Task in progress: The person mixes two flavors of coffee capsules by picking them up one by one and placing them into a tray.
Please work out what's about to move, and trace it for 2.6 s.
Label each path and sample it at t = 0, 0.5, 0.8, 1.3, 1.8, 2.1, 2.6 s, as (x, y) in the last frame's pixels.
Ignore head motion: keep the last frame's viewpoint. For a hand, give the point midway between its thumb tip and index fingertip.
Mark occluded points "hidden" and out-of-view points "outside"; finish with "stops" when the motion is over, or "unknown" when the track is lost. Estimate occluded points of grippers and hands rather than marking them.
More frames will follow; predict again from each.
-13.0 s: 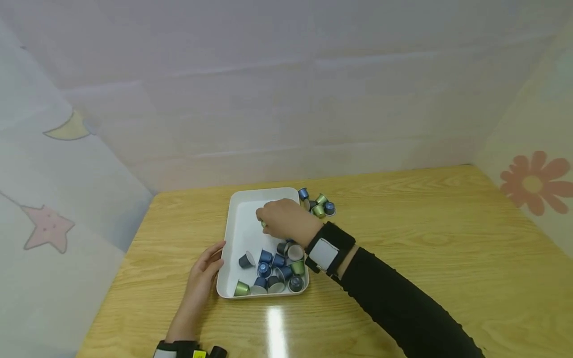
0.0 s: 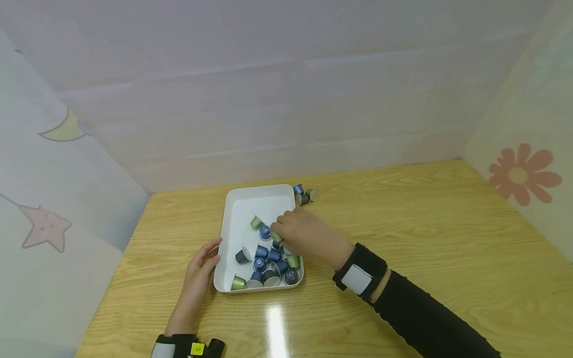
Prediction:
green coffee capsule: (277, 237) (263, 254) (262, 257) (265, 259) stops
right hand: (284, 239) (273, 255) (272, 257) (274, 252) (281, 239) (288, 230) (308, 212)

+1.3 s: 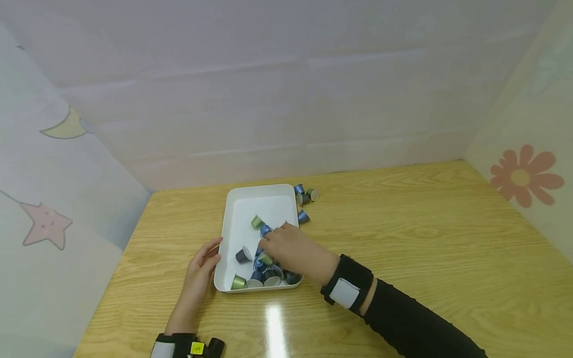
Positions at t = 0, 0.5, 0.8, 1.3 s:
right hand: (275, 252) (282, 239) (289, 230) (309, 212)

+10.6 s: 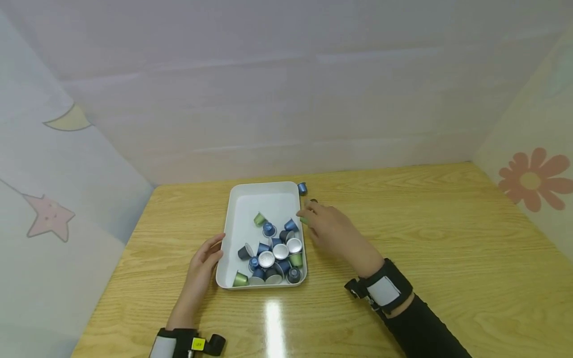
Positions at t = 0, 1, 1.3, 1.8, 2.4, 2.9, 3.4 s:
green coffee capsule: (304, 220) (286, 252) (284, 256) (286, 261) stops
right hand: (310, 221) (290, 254) (288, 256) (289, 256) (297, 239) (303, 224) (304, 212)

